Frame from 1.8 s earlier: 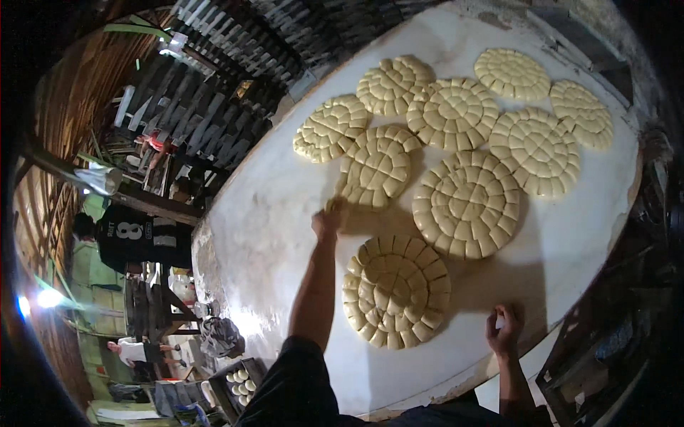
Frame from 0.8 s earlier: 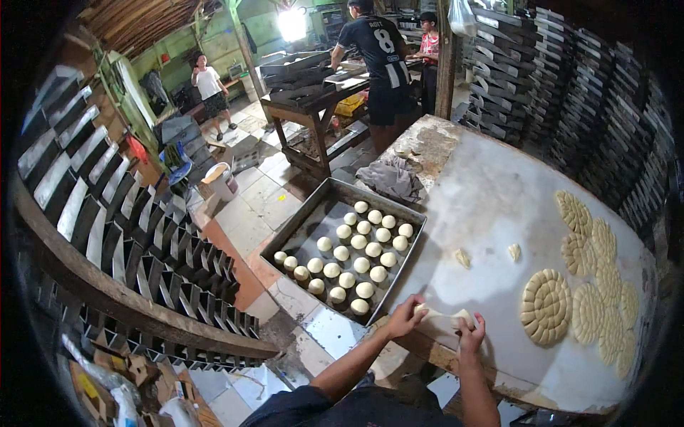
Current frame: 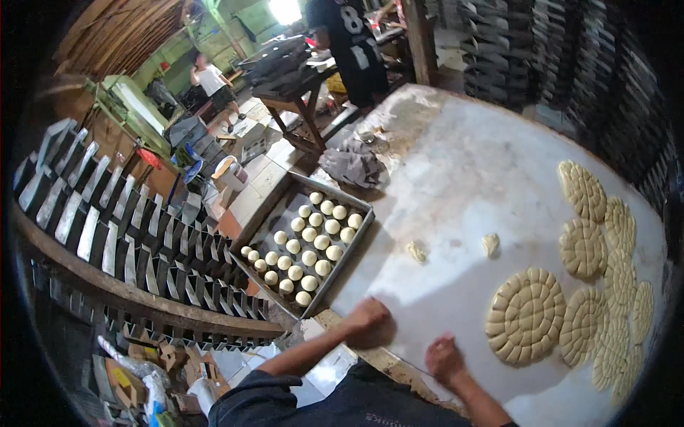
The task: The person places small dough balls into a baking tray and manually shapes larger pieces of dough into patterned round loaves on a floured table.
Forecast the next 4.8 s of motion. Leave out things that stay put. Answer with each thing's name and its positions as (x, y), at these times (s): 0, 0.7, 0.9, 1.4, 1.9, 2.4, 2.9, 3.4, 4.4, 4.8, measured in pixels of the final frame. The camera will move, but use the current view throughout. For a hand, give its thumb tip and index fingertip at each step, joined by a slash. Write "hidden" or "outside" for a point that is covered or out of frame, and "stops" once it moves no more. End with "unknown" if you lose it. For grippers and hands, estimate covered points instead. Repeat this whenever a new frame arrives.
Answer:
small dough scrap: (417, 252) (417, 252) (417, 252) (352, 246) (376, 248) (398, 250) (422, 251) stops
dough ball: (373, 321) (386, 268) (380, 303) (290, 249) (339, 288) (425, 339) (392, 338) (283, 340) (397, 308) (392, 280)
dough ball: (442, 357) (445, 294) (427, 308) (402, 303) (374, 297) (453, 330) (420, 351) (316, 346) (423, 337) (440, 306)
left hand: (386, 318)/(388, 311) (394, 272)/(395, 267) (395, 307)/(399, 303) (331, 259)/(331, 245) (377, 286)/(384, 281) (439, 339)/(436, 338) (421, 335)/(415, 329) (325, 332)/(329, 322) (414, 304)/(411, 297) (405, 283)/(403, 274)
right hand: (429, 352)/(434, 346) (433, 293)/(439, 290) (420, 300)/(425, 299) (361, 251)/(365, 250) (386, 282)/(384, 288) (451, 320)/(457, 328) (411, 337)/(419, 336) (329, 327)/(336, 332) (416, 326)/(424, 321) (432, 300)/(437, 298)

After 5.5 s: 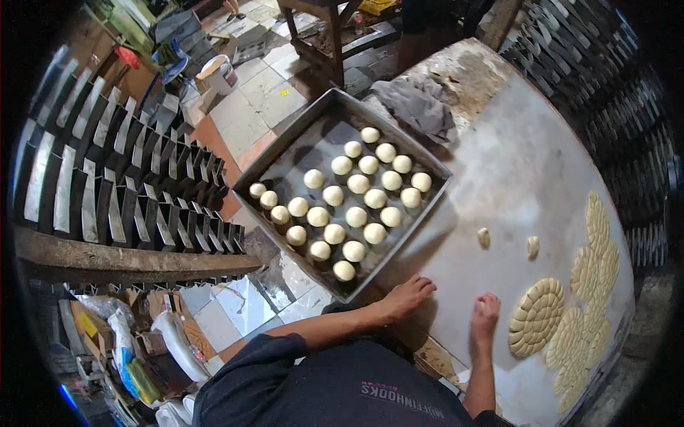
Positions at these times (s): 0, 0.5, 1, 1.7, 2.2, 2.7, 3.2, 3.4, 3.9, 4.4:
dough ball: (415, 294) (283, 177) hidden hidden hidden hidden (278, 174) stops
dough ball: (484, 310) (309, 199) hidden hidden hidden hidden (292, 187) stops
dough ball: hidden hidden hidden (563, 250) (562, 249) (538, 256) (464, 292) (438, 249) (431, 258) (437, 252)
dough ball: hidden hidden hidden hidden hidden hidden (487, 307) (490, 318) (480, 331) (480, 312)
left hand: (426, 296)/(437, 283) (282, 183)/(281, 164) (358, 174)/(365, 147) (569, 257)/(565, 244) (572, 253)/(564, 250) (545, 259)/(543, 248) (472, 298)/(472, 282) (439, 254)/(435, 240) (445, 271)/(445, 259) (447, 259)/(451, 253)
right hand: (482, 302)/(482, 300) (300, 204)/(300, 183) (469, 263)/(473, 261) (505, 386)/(507, 385) (508, 386)/(511, 386) (517, 380)/(516, 380) (489, 312)/(496, 305) (500, 322)/(506, 317) (471, 325)/(477, 322) (473, 308)/(478, 307)

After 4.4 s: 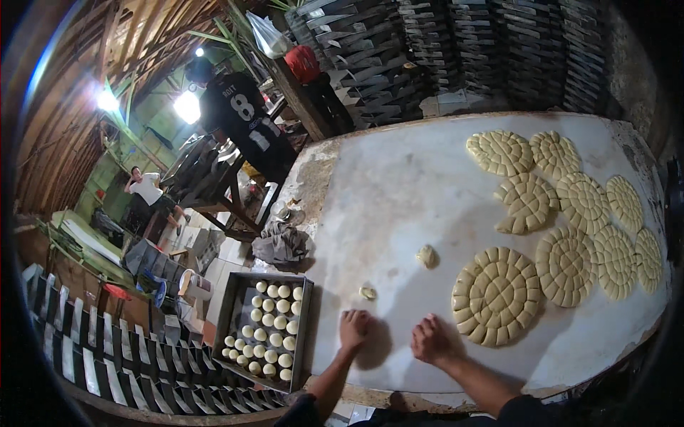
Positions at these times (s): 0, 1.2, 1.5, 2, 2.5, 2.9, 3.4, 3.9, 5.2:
dough ball: (356, 326) (288, 337) (297, 369) (344, 354) (405, 350) (361, 349) (362, 359) (355, 366) hidden
dough ball: (429, 341) (325, 346) (364, 314) (373, 348) (443, 327) (416, 364) (406, 369) (416, 355) hidden
left hand: (370, 324)/(369, 318) (305, 344)/(304, 327) (302, 367)/(306, 367) (363, 348)/(363, 334) (407, 339)/(411, 339) (379, 344)/(368, 320) (372, 352)/(373, 346) (367, 363)/(368, 352) (471, 260)/(478, 248)
right hand: (417, 343)/(421, 339) (311, 336)/(315, 339) (349, 311)/(354, 307) (364, 336)/(360, 337) (430, 321)/(439, 324) (403, 357)/(407, 355) (398, 366)/(401, 361) (407, 347)/(409, 344) (525, 343)/(530, 338)

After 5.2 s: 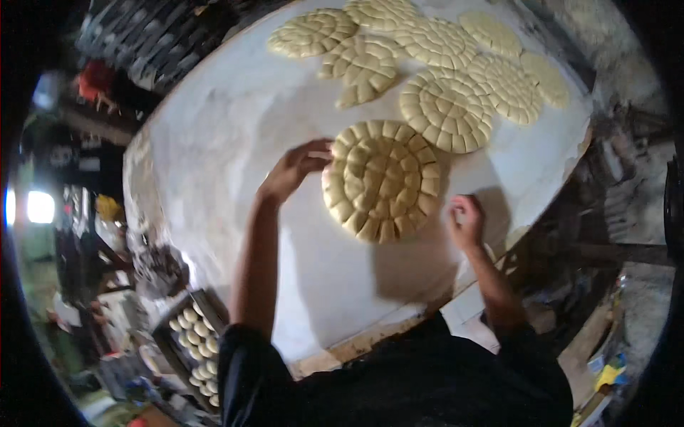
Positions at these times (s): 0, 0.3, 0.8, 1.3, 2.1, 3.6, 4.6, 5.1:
dough ball: hidden (347, 102) (335, 160) (291, 348) (311, 304) (229, 358) (265, 331) (269, 314)
dough ball: hidden hidden hidden (317, 317) (355, 291) (254, 341) (349, 270) (328, 257)
left hand: (323, 162)/(327, 142) (357, 98)/(347, 98) (349, 148)/(349, 148) (303, 346)/(294, 336) (316, 291)/(305, 292) (240, 355)/(215, 341) (277, 317)/(263, 315) (276, 303)/(268, 298)
right hand: (449, 210)/(452, 203) (477, 218)/(478, 215) (474, 205)/(476, 204) (320, 324)/(324, 308) (343, 300)/(344, 290) (236, 344)/(237, 338) (335, 278)/(335, 271) (318, 260)/(318, 255)

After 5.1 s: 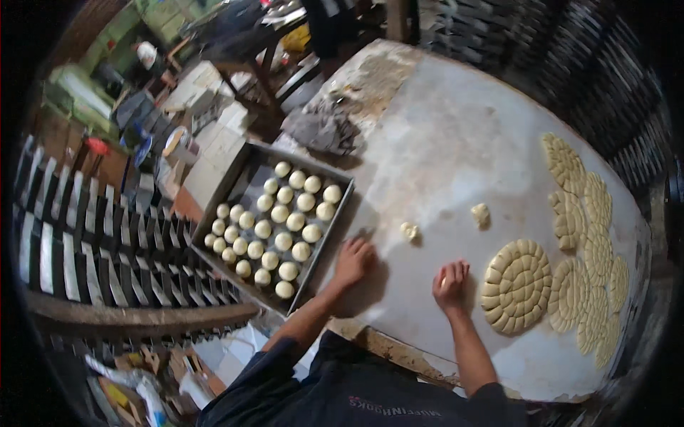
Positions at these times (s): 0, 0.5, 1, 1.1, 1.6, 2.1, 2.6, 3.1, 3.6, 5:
dough ball: (357, 258) (292, 227) (236, 198) stops
dough ball: (447, 283) (445, 288) (249, 200) stops
dough ball: hidden hidden hidden hidden hidden (555, 230) (534, 259) (433, 294) (345, 297) (356, 290)
dough ball: hidden hidden hidden hidden hidden (553, 237) (530, 265) (469, 296) (438, 341) (427, 311)
left hand: (372, 260)/(373, 251) (286, 246)/(291, 226) (237, 202)/(229, 180) (242, 199)/(237, 177) (535, 254)/(541, 242) (562, 225)/(559, 230) (538, 256)/(538, 260) (438, 303)/(441, 288) (358, 292)/(359, 280) (370, 285)/(373, 276)
right hand: (439, 277)/(444, 275) (436, 277)/(435, 279) (260, 212)/(258, 200) (294, 218)/(294, 208) (571, 256)/(570, 255) (561, 230)/(554, 234) (537, 256)/(530, 259) (459, 307)/(474, 289) (430, 328)/(433, 327) (416, 298)/(420, 298)

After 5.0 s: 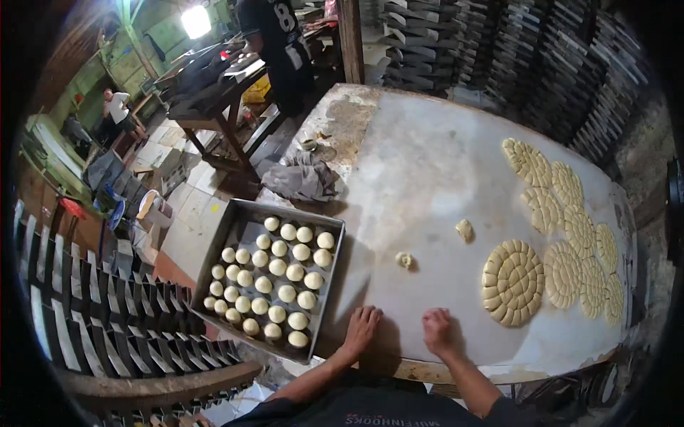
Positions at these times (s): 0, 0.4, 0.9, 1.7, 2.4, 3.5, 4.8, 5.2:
dough ball: (364, 325) (331, 297) (370, 312) (341, 306) (242, 252) hidden hidden (243, 281)
dough ball: (436, 328) (346, 314) (426, 267) (471, 299) (308, 249) hidden hidden (257, 281)
dough piece: hidden hidden hidden hidden hidden (525, 196) (390, 330) (335, 339)
dough piece: hidden hidden hidden hidden hidden hidden (380, 359) (422, 352)
left hand: (377, 317)/(377, 309) (351, 303)/(355, 285) (380, 315)/(376, 308) (353, 304)/(353, 297) (250, 244)/(248, 233) (522, 200)/(518, 190) (405, 341)/(401, 320) (337, 348)/(332, 321)
right hand: (423, 318)/(427, 318) (358, 296)/(359, 303) (408, 261)/(412, 260) (445, 305)/(448, 302) (366, 264)/(368, 260) (522, 347)/(524, 347) (425, 355)/(409, 337) (425, 348)/(423, 343)

